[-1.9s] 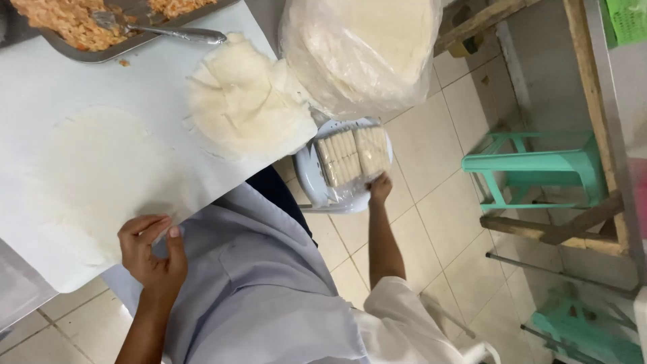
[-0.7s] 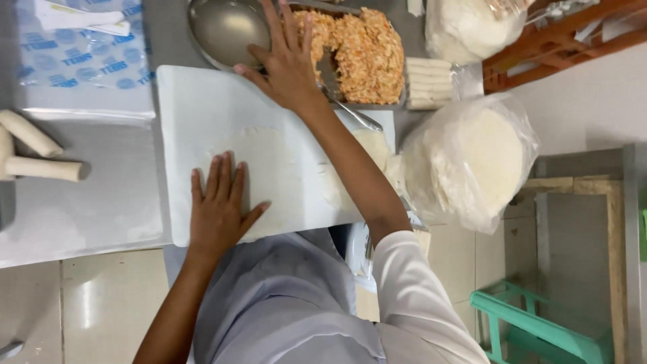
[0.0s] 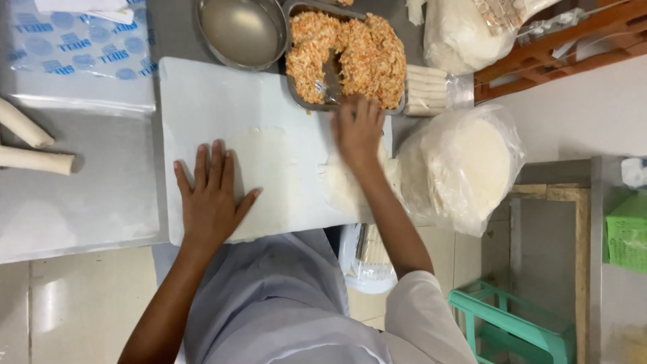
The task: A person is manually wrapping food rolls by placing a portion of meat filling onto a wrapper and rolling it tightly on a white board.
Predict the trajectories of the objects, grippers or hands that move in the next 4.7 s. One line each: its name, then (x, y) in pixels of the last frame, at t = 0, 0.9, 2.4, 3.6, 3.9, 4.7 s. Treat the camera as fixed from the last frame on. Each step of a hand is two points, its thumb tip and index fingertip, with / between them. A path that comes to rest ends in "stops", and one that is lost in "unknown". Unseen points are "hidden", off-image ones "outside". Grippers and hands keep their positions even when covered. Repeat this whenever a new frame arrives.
metal fork: (334, 95) (346, 102) (288, 210) (354, 98) (354, 93) (330, 167)
left hand: (259, 191)/(231, 153) (261, 191)/(235, 157) (242, 245)/(241, 234) (241, 237)/(240, 236) (241, 236)/(239, 236) (237, 234)/(234, 236)
right hand: (330, 114)/(345, 109) (352, 100)/(361, 107) (294, 205)/(303, 205) (357, 91)/(378, 109) (361, 86)/(367, 102) (342, 161)/(349, 163)

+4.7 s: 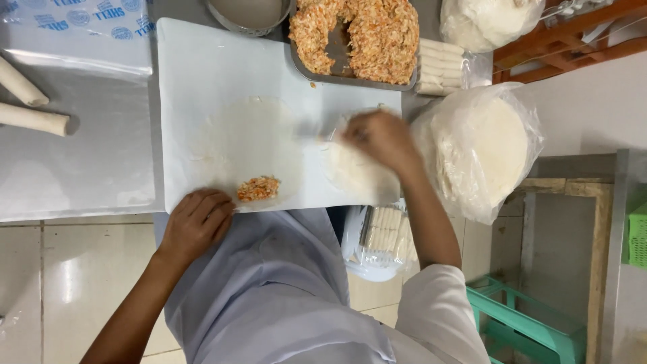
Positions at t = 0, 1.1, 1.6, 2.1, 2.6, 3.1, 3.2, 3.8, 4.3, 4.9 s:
metal fork: (329, 139) (360, 75) stops
spring roll wrapper: (250, 152) (250, 146) (249, 145) (238, 146) (249, 140) (249, 134) (249, 136) (248, 147) (251, 144) (252, 132)
portion of meat filling: (258, 188) (256, 170) (259, 169) hidden hidden hidden hidden hidden hidden hidden
left hand: (233, 206)/(230, 208) (228, 183)/(234, 173) (233, 182)/(233, 169) (196, 182)/(200, 176) (252, 174)/(258, 163) (257, 173)/(257, 162) (256, 173)/(257, 162) (258, 175)/(259, 160) (263, 178)/(256, 163) (245, 149)/(241, 152)
right hand: (344, 137)/(351, 140) (283, 174)/(275, 166) (304, 168)/(297, 165) (253, 171)/(248, 169) (255, 42)/(262, 13) (258, 152)/(252, 111) (253, 145)/(251, 97) (250, 164)/(230, 122) (241, 140)/(227, 96) (259, 157)/(258, 151)

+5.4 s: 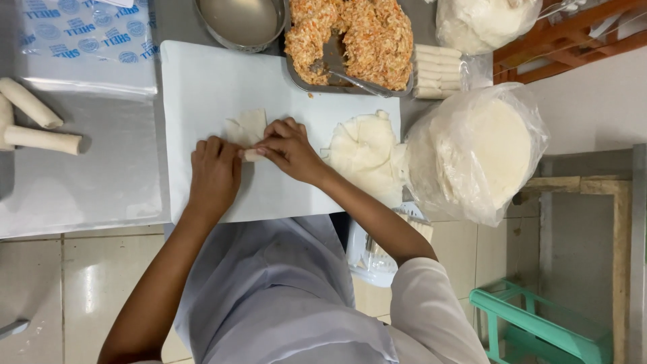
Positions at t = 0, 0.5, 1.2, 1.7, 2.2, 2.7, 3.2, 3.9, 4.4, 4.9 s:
spring roll wrapper: (249, 142) (246, 132) (244, 128) (239, 110) (154, 170) (21, 194) (18, 190) (15, 184) stops
spring roll wrapper: hidden hidden hidden hidden hidden hidden (356, 160) (375, 156) (390, 165) (411, 145)
wrapped spring roll: (43, 140) (43, 140) (43, 140) (43, 140) (43, 140) (49, 144) (46, 165) (43, 184) stops
left hand: (239, 153)/(237, 154) (240, 153)/(242, 145) (235, 133)/(233, 127) (237, 122)/(225, 105) (115, 142)/(136, 134) (30, 189)/outside (47, 187)/(17, 151) (182, 166)/(157, 146) (338, 196)/(347, 172) (372, 176)/(360, 152)
right hand: (258, 151)/(255, 149) (256, 150)/(249, 143) (254, 132)/(247, 124) (246, 121)/(241, 101) (176, 174)/(156, 159) (71, 162)/(46, 135) (168, 193)/(155, 178) (388, 163)/(383, 157) (444, 149)/(435, 151) (474, 146)/(471, 139)

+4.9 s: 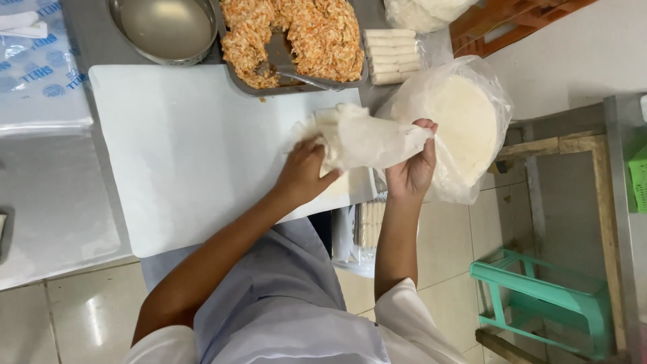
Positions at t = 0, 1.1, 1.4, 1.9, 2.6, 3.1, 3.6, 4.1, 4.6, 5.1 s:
spring roll wrapper: (372, 140) (307, 153) (271, 149) (221, 187) (205, 208) (186, 183) (188, 178) stops
left hand: (341, 174)/(326, 152) (289, 131)/(284, 131) (235, 131)/(235, 136) (215, 185)/(165, 132) (159, 201)/(169, 206) (172, 200)/(157, 183) (230, 207)/(175, 164) (245, 211)/(214, 175) (264, 236)/(253, 204) (271, 247)/(258, 210)
right hand: (435, 131)/(430, 124) (340, 133)/(338, 123) (316, 122)/(314, 121) (240, 181)/(228, 176) (249, 159)/(247, 163) (168, 136)/(175, 90) (214, 131)/(216, 104) (321, 79)/(320, 77) (303, 72)/(311, 84) (321, 75)/(324, 84)

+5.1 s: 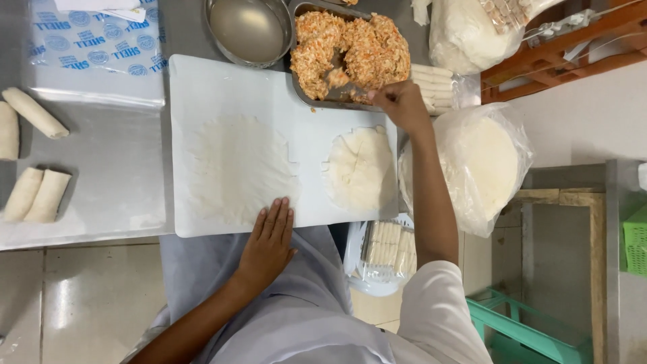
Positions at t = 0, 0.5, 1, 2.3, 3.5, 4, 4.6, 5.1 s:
metal fork: (359, 90) (354, 96) (294, 192) hidden (356, 107) stops
spring roll wrapper: (241, 170) (241, 170) (241, 170) (245, 157) (243, 160) (232, 158) (245, 153) (246, 154)
portion of meat filling: (338, 78) (339, 82) (256, 205) (258, 184) (252, 183) hidden hidden hidden
left hand: (296, 249)/(293, 211) (301, 253)/(306, 221) (247, 228)/(238, 225) (223, 182)/(230, 170) (232, 198)/(231, 185) (217, 201)/(220, 186) (254, 190)/(253, 177) (249, 189)/(252, 178)
right hand: (371, 98)/(372, 106) (363, 102)/(366, 113) (312, 190)/(322, 191) (326, 84)/(323, 83) (277, 189)/(269, 179) (253, 181)/(239, 172) (260, 162)/(255, 140) (241, 72)/(251, 48)

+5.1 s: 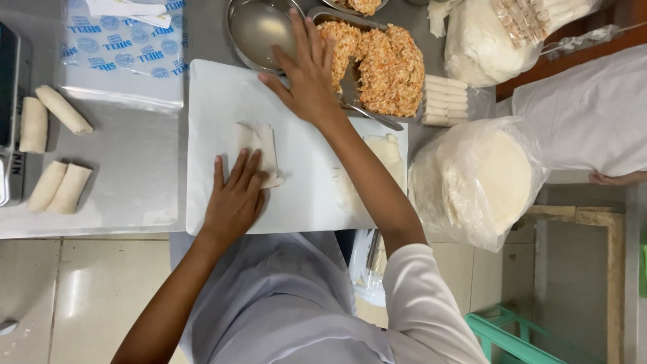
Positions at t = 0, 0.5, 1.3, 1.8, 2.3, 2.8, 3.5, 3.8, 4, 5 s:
spring roll wrapper: (259, 155) (257, 154) (262, 162) (257, 157) (257, 147) (255, 140) (253, 138) (251, 131) (250, 127) (165, 183)
left hand: (260, 189)/(264, 178) (264, 189)/(264, 177) (269, 189)/(264, 174) (255, 190)/(258, 173) (255, 175)/(258, 168) (249, 154)/(249, 152) (242, 138)/(244, 138) (236, 136)/(238, 130) (233, 130)/(235, 122) (163, 179)/(155, 165)
right hand: (258, 75)/(269, 53) (265, 155)/(258, 117) (255, 164)/(237, 133) (269, 187)/(264, 176) (267, 171)/(262, 167) (264, 163)/(260, 156) (265, 142)/(258, 140) (264, 132)/(257, 126) (264, 128)/(252, 123) (345, 188)/(356, 169)

